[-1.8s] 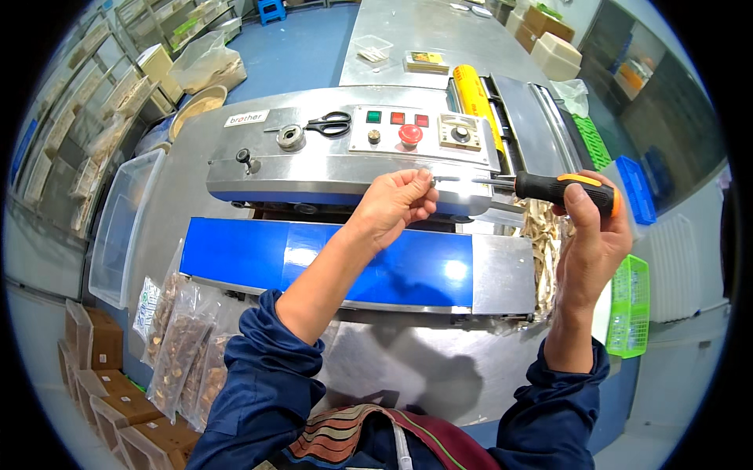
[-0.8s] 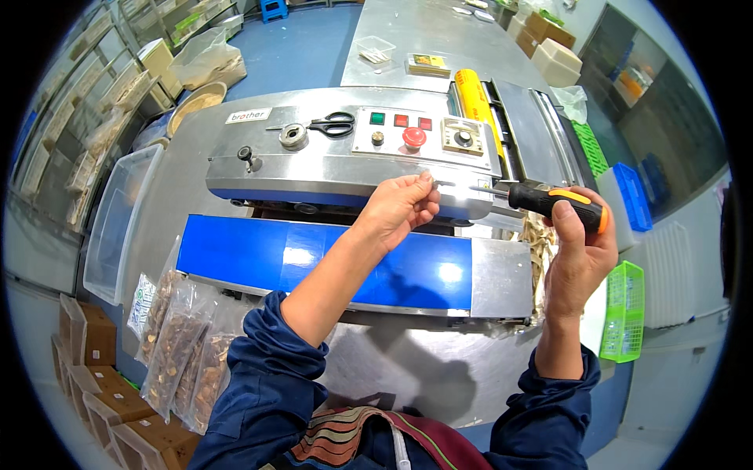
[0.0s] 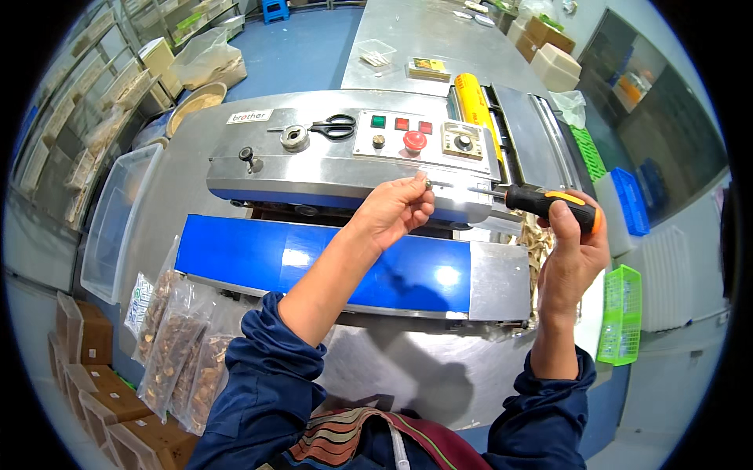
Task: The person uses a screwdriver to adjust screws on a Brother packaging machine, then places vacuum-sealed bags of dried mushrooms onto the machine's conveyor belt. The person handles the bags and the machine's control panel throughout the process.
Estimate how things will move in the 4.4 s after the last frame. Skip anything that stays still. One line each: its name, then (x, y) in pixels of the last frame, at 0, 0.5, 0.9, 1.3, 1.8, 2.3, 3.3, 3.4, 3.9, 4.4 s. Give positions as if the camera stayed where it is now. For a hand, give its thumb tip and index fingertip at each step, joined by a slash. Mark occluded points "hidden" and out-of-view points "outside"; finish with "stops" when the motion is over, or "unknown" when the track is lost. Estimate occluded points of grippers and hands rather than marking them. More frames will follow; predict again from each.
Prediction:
black and orange screwdriver: (525, 199) (509, 200) (506, 197) (511, 191) (503, 184) (496, 185) (474, 228) (473, 233) (479, 220) (481, 229)
small metal screw: (431, 183) (430, 190) (430, 180) (440, 177) (441, 186) (436, 184) (448, 219) (454, 222) (448, 215) (460, 180)
left hand: (424, 175)/(427, 187) (426, 178)/(431, 188) (425, 171)/(427, 174) (436, 176)/(439, 175) (441, 195)/(439, 183) (440, 191)/(436, 179) (446, 220)/(449, 227) (452, 221)/(452, 229) (444, 211)/(441, 223) (467, 231)/(472, 217)
right hand: (563, 204)/(569, 191) (525, 211)/(545, 189) (519, 206)/(543, 189) (518, 195)/(545, 178) (500, 182)/(523, 166) (492, 186)/(516, 169) (453, 227)/(458, 218) (459, 231)/(464, 224) (453, 221)/(455, 213) (463, 187)/(462, 187)

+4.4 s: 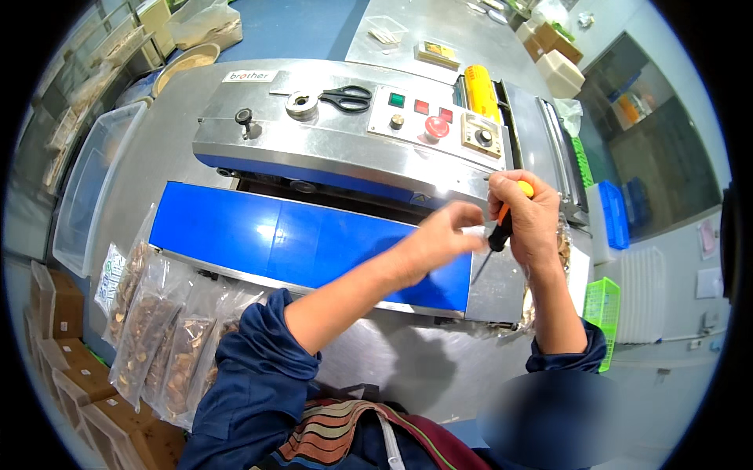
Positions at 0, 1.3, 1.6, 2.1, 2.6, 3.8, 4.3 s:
black and orange screwdriver: (500, 233) (416, 218) (417, 217) (416, 218) (418, 218) (428, 221) (428, 216)
small metal screw: (486, 179) hidden hidden (457, 177) hidden hidden hidden
left hand: (485, 232)/(488, 217) (397, 209)/(417, 177) (398, 209)/(417, 178) (397, 209)/(417, 179) (398, 207)/(417, 179) (409, 208)/(422, 183) (404, 205)/(420, 180)
right hand: (488, 186)/(485, 185) (464, 183)/(472, 183) (456, 177)/(469, 181) (462, 174)/(471, 179) (466, 174)/(467, 176) (460, 184)/(466, 187) (455, 178)/(467, 180)

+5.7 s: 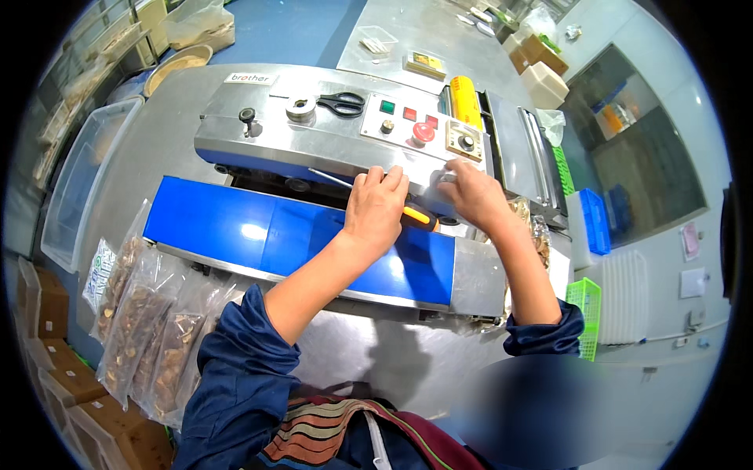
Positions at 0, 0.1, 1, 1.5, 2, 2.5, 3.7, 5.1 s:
black and orange screwdriver: (407, 214) (407, 213) (403, 206) (401, 173) (472, 161) (491, 139) (490, 136) (474, 134)
left hand: (386, 206)/(404, 180) (386, 207)/(404, 181) (385, 200)/(410, 162) (400, 186)/(402, 152) (476, 190)/(474, 166) (475, 171)/(465, 167) (456, 172)/(453, 166) (455, 164)/(458, 160)
right hand: (443, 184)/(453, 178) (440, 184)/(449, 179) (437, 178)/(451, 177) (433, 178)/(448, 182) (509, 136)/(496, 125) (505, 124)/(527, 112) (507, 123)/(523, 123) (493, 126)/(494, 100)

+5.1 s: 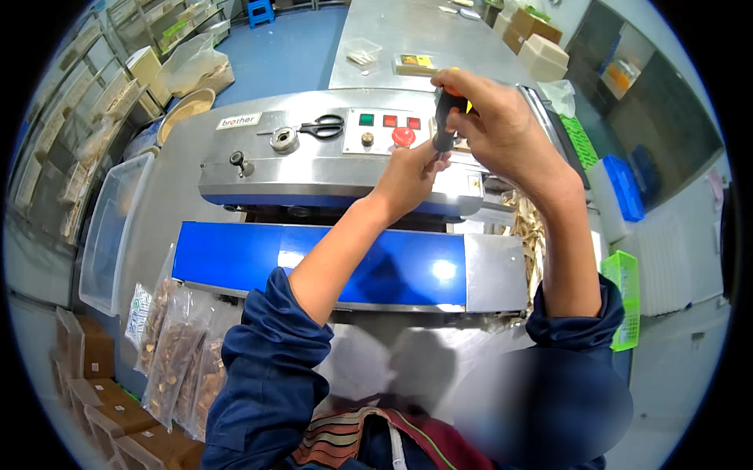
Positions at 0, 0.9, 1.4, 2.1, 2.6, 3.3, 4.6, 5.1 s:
black and orange screwdriver: (445, 127) (204, 146) (213, 145) (218, 145) (212, 156) (209, 142) (214, 140) (272, 71)
left hand: (441, 161)/(443, 157) (239, 160)/(237, 157) (240, 159)/(240, 157) (241, 160)/(241, 160) (236, 162)/(235, 157) (240, 159)/(236, 153) (239, 158)/(236, 159) (238, 164)/(231, 149)
right hand: (451, 115)/(444, 88) (181, 145)/(165, 122) (192, 146)/(181, 126) (198, 147)/(193, 123) (195, 138)/(189, 112) (178, 149)/(184, 124) (190, 137)/(192, 119) (301, 54)/(318, 49)

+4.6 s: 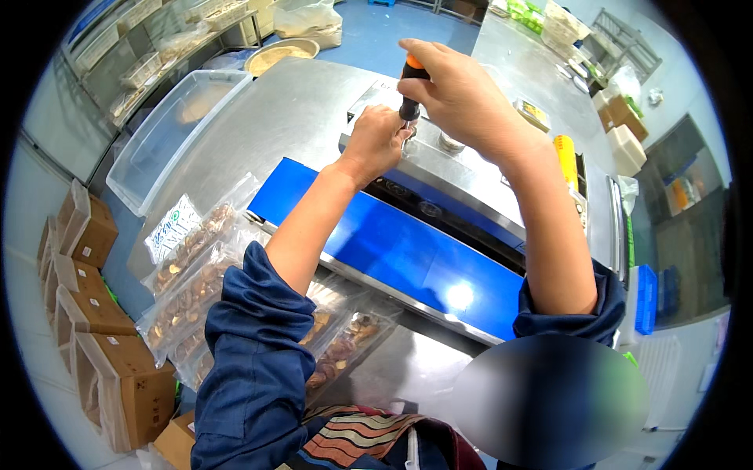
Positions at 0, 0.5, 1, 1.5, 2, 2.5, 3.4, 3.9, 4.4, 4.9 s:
black and orange screwdriver: (411, 100) (530, 91) (592, 410) outside outside (487, 424) hidden hidden hidden hidden
left hand: (410, 130)/(406, 128) (410, 136)/(411, 118) (522, 165)/(517, 151) (583, 282)/(583, 262) outside (482, 427)/(479, 430) outside (318, 432)/(300, 433) (295, 451)/(295, 449) (178, 384)/(184, 379)
right hand: (411, 85)/(418, 68) (568, 103)/(567, 103) (580, 431)/(579, 418) outside outside outside (548, 452)/(549, 451) (558, 404)/(561, 397) (571, 399)/(574, 394) (430, 413)/(432, 402)

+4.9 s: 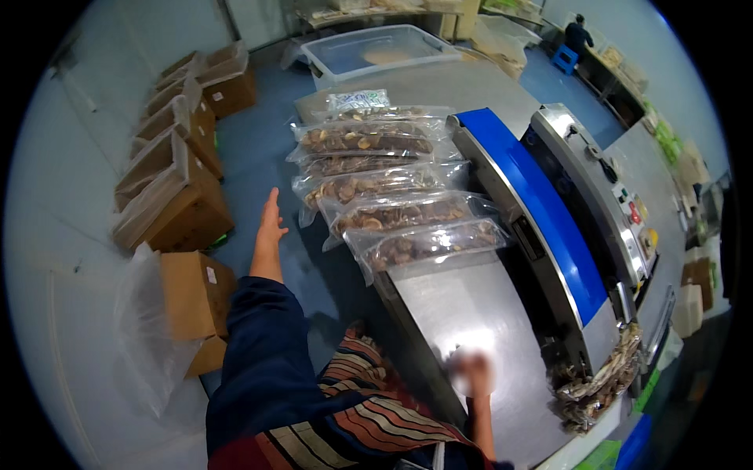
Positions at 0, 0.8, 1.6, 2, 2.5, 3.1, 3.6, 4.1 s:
clear bag of dried mushrooms: hidden (361, 155) (361, 155) (361, 155) (371, 157) (435, 193) (492, 299) (457, 337)
clear bag of dried mushrooms: (429, 244) (434, 264) stops
left hand: (276, 190)/(272, 200) (320, 222)/(328, 225) (288, 255)/(289, 264) (291, 156)/(282, 148) (325, 153)/(325, 147) (469, 118)/(476, 133) (562, 238)/(557, 250) (507, 275)/(504, 284)
right hand: (466, 358)/(470, 353) (462, 272)/(462, 284) (617, 195)/(617, 192) (478, 203)/(482, 201) (442, 146)/(438, 150) (536, 162)/(527, 165) (586, 295)/(577, 294) (532, 317)/(526, 317)

